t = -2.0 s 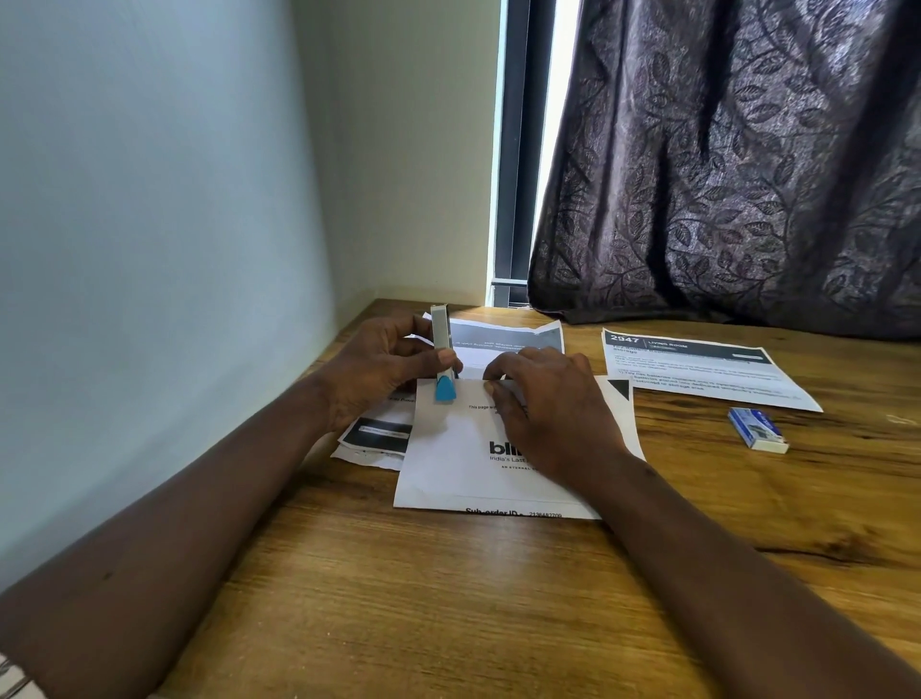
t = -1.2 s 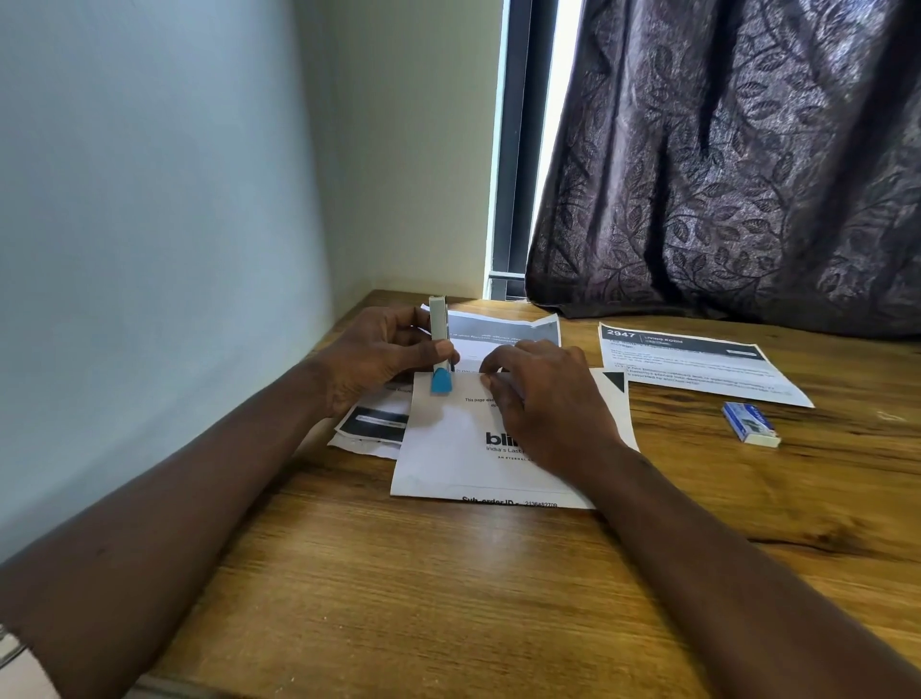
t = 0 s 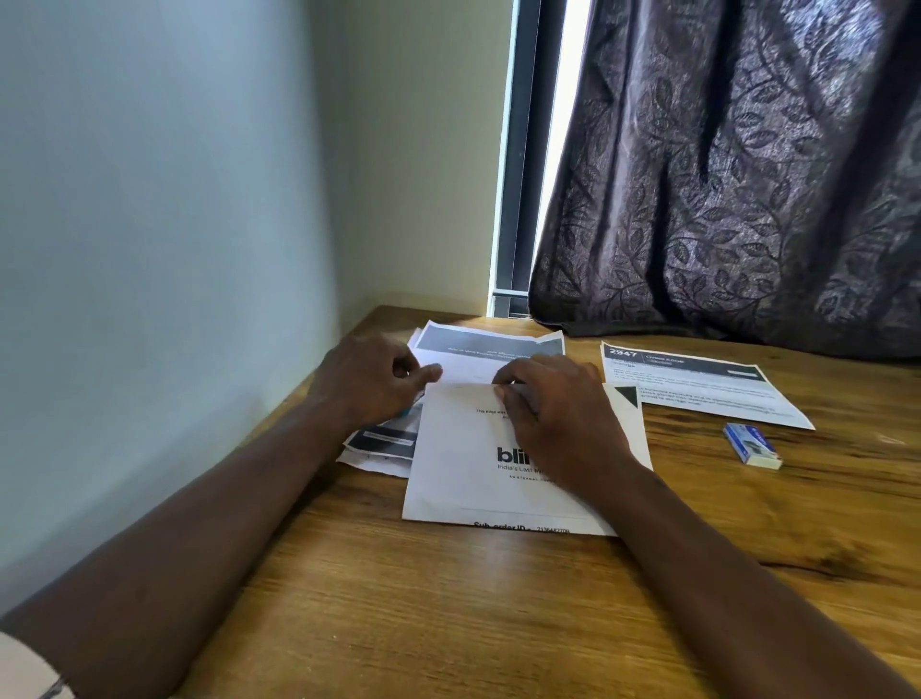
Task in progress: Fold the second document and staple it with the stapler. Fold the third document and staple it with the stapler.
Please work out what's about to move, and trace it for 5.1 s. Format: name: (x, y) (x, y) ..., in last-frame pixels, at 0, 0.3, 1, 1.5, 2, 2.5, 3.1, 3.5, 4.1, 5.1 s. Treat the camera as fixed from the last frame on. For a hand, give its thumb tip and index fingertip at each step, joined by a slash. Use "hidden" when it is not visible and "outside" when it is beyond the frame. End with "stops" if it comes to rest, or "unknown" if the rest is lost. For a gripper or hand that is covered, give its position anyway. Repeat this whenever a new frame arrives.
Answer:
blue and silver stapler: hidden hidden (408, 389) (408, 389) (408, 389) (406, 386) (405, 381) (383, 364) (397, 373) (377, 385)
white sheet with blinkit logo: (518, 457) (563, 417) (725, 336) (706, 379) stops
printed sheet headed 2748 Living Room: (468, 369) (468, 369) (468, 369) (468, 369) (468, 369) (468, 369) (468, 369) (476, 402) (521, 330) (490, 348)
left hand: (439, 361)/(416, 375) (474, 352)/(474, 364) (637, 325)/(619, 323) (666, 390)/(626, 375) (668, 397)/(631, 374) (477, 365)/(450, 329) (426, 376)/(411, 344) (397, 368)/(386, 342) (417, 373)/(401, 358) (438, 335)/(435, 303)
right hand: (505, 381)/(497, 383) (568, 336)/(562, 335) (817, 369)/(830, 346) (798, 385)/(787, 388) (765, 414)/(763, 395) (606, 377)/(611, 373) (522, 389)/(540, 395) (522, 395)/(546, 379) (613, 313)/(608, 318) (559, 321)/(594, 321)

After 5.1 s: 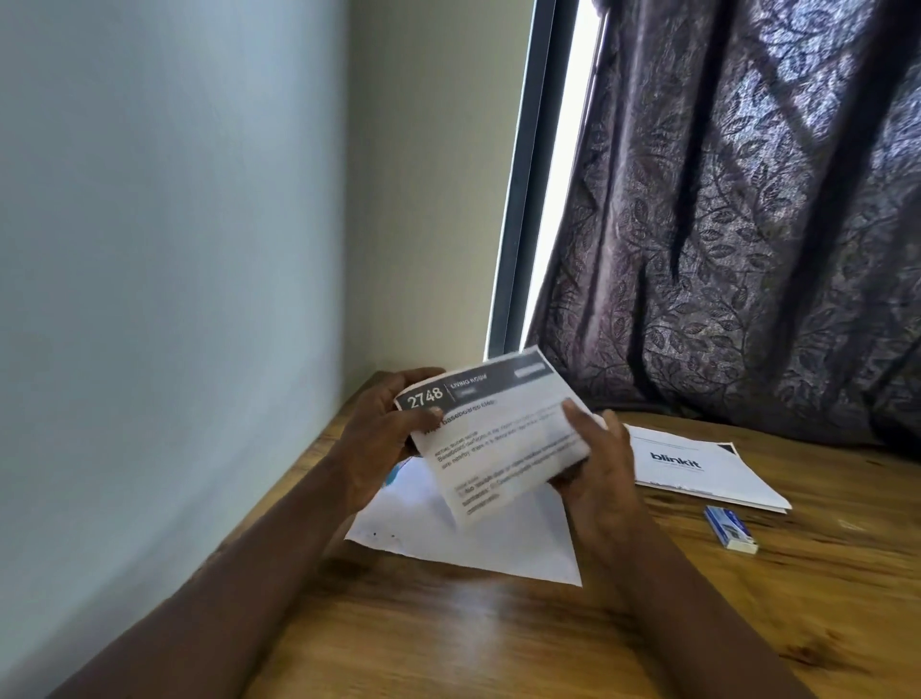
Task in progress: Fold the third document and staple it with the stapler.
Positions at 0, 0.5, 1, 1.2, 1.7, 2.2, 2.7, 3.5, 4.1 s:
blue and silver stapler: (391, 474) (391, 474) (391, 474) (391, 474) (391, 474) (391, 474) (391, 474) (391, 474) (407, 430)
printed sheet headed 2748 Living Room: (499, 434) (511, 501) (521, 512) (503, 529) (501, 532) (525, 536) (506, 535) (495, 537) (504, 527)
left hand: (446, 415)/(443, 384) (453, 443)/(469, 414) (461, 443)/(465, 428) (451, 465)/(467, 450) (466, 470)/(461, 461) (503, 524)/(494, 472) (480, 517)/(462, 464) (486, 515)/(472, 452) (415, 433)/(403, 436)
right hand: (557, 407)/(586, 404) (571, 450)/(565, 425) (573, 458)/(573, 445) (560, 487)/(552, 474) (553, 485)/(551, 486) (554, 494)/(554, 486) (537, 494)/(548, 480) (482, 475)/(489, 471) (490, 467)/(485, 445)

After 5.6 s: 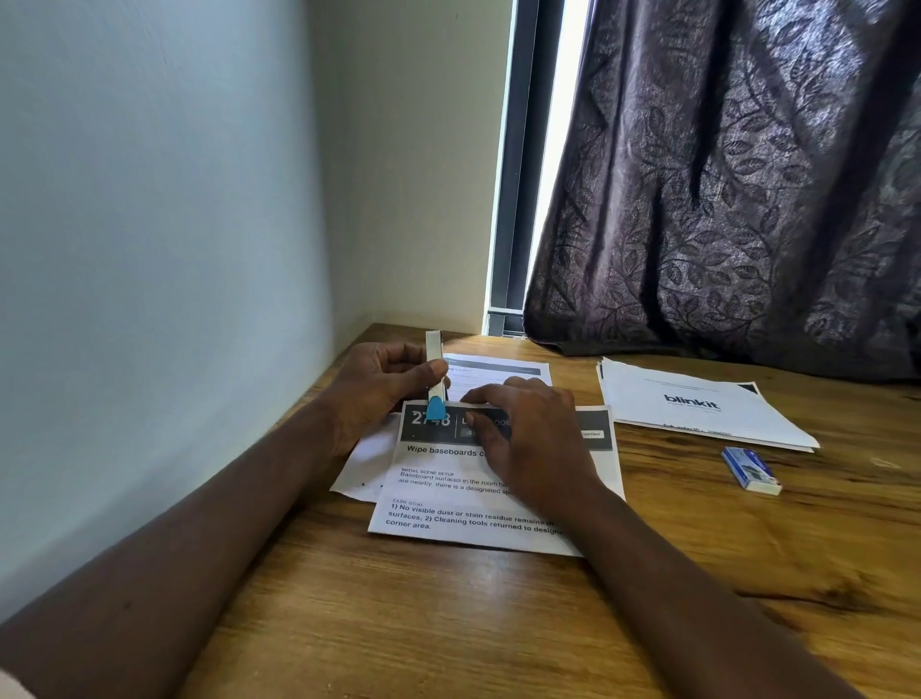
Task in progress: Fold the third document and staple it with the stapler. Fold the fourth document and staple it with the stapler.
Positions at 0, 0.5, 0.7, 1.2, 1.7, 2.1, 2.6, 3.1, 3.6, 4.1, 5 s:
blue and silver stapler: (435, 375) (441, 386) (443, 384) (444, 392) (424, 363) (420, 381) (415, 402) (410, 422) (410, 422) (410, 422) (405, 379)
printed sheet headed 2748 Living Room: (498, 476) (487, 496) (476, 495) (481, 497) (527, 477) (543, 458) (671, 437) (783, 349) (704, 398) (701, 399) (789, 410)
printed sheet headed Place Eggs in Egg Carton: (468, 386) (468, 386) (468, 386) (468, 386) (468, 386) (468, 386) (468, 386) (468, 386) (468, 386) (468, 386) (484, 430)
left hand: (441, 366)/(443, 366) (448, 373)/(451, 380) (452, 375)/(447, 386) (453, 387)/(451, 394) (439, 352)/(420, 347) (444, 405)/(423, 404) (491, 381)/(496, 382) (626, 358)/(594, 335) (622, 432)/(603, 413) (618, 400)/(595, 377) (420, 372)/(412, 381)
right hand: (469, 407)/(466, 384) (432, 413)/(455, 356) (426, 425)/(458, 349) (428, 440)/(456, 374) (450, 420)/(450, 398) (484, 387)/(482, 391) (548, 350)/(561, 318) (811, 369)/(819, 356) (778, 402)/(782, 409) (698, 377)/(696, 366) (541, 408)/(553, 369)

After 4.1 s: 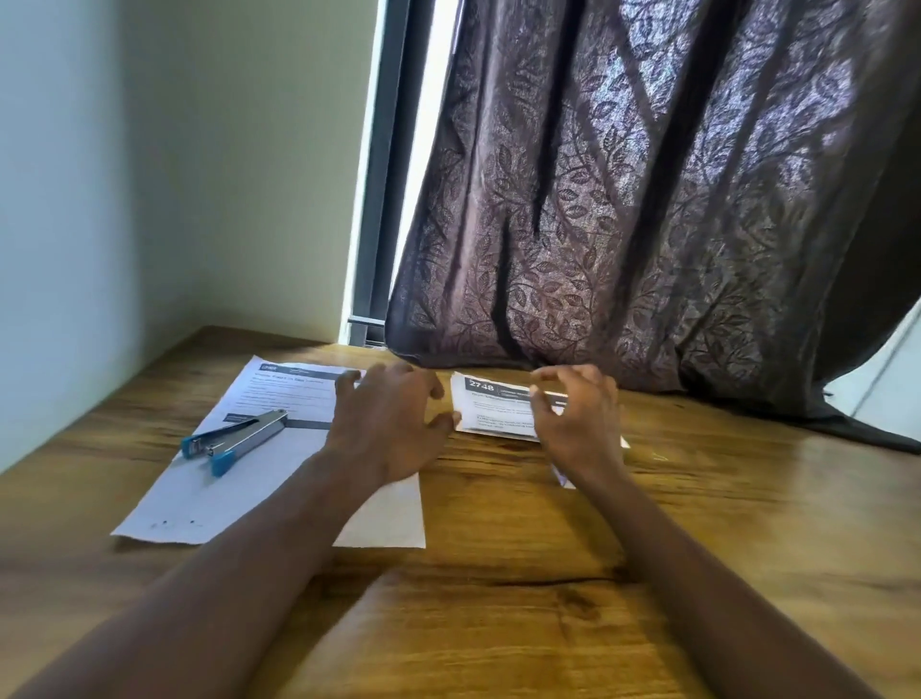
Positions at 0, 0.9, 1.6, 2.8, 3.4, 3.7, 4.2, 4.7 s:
blue and silver stapler: (237, 440) (232, 391) hidden (179, 451) stops
printed sheet headed 2748 Living Room: (518, 409) (555, 420) stops
printed sheet headed Place Eggs in Egg Carton: (295, 447) (327, 445) (350, 427) (367, 360) (351, 408) (349, 430) (360, 470) (342, 489)
left hand: (462, 411)/(444, 389) (253, 383)/(244, 393) (230, 333)/(227, 338) (248, 353)/(239, 340) (261, 366)/(225, 306) (260, 366)/(253, 335) (284, 402)/(294, 371) (290, 434)/(299, 410)
right hand: (531, 389)/(530, 379) (389, 420)/(404, 381) (434, 369)/(439, 328) (468, 329)/(424, 356) (422, 383)/(434, 358) (428, 383)/(426, 380) (420, 401)/(415, 393) (356, 451)/(362, 432)

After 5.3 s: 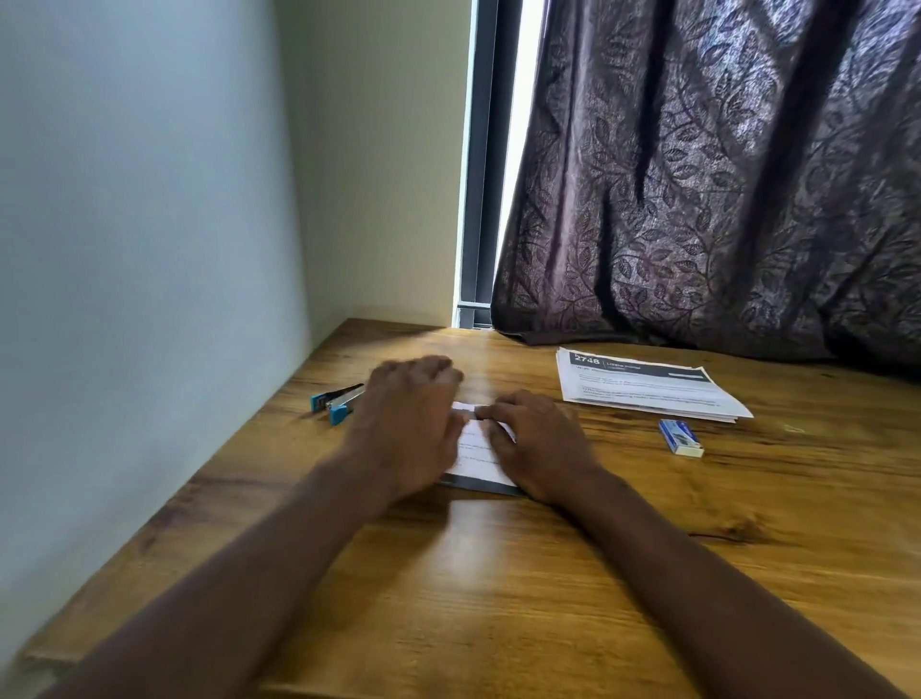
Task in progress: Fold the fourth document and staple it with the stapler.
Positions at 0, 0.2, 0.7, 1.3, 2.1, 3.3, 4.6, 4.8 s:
blue and silver stapler: (340, 402) (340, 402) (340, 402) (340, 402) (405, 346) (420, 365) (384, 340) (388, 363)
printed sheet headed Place Eggs in Egg Carton: (475, 451) (465, 442) (457, 449) stops
left hand: (471, 408)/(467, 366) (500, 449)/(494, 397) (440, 465)/(445, 419) (435, 447)/(427, 398) (399, 339)/(400, 340) (419, 363)/(424, 358) (387, 331)/(381, 327) (394, 368)/(387, 354)
right hand: (483, 419)/(474, 405) (492, 427)/(481, 405) (462, 411)/(466, 385) (446, 399)/(463, 385) (449, 395)/(450, 390) (430, 385)/(440, 383) (427, 399)/(433, 395) (434, 393)/(438, 395)

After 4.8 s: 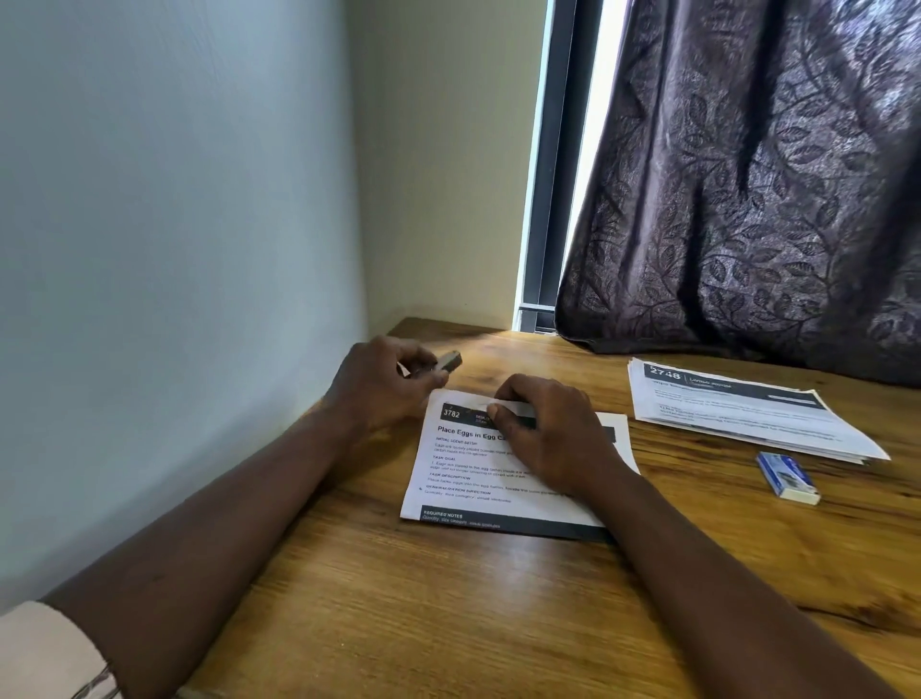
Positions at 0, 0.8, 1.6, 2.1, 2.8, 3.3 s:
blue and silver stapler: (439, 368) hidden (467, 396) (467, 396) (467, 396) (429, 395)
printed sheet headed Place Eggs in Egg Carton: (511, 466) (544, 410) (755, 365) (730, 399) stops
small blue and white staple box: (787, 477) (787, 477) (787, 477) (787, 477) (779, 473) (631, 428)
left hand: (446, 372)/(440, 357) (465, 343)/(456, 315) (660, 376)/(665, 348) (666, 403)/(659, 386) (497, 398)/(471, 349) (442, 404)/(436, 383)
right hand: (487, 402)/(492, 405) (589, 342)/(629, 295) (855, 391)/(860, 384) (802, 403)/(811, 402) (763, 473)/(791, 429) (622, 438)/(638, 406)

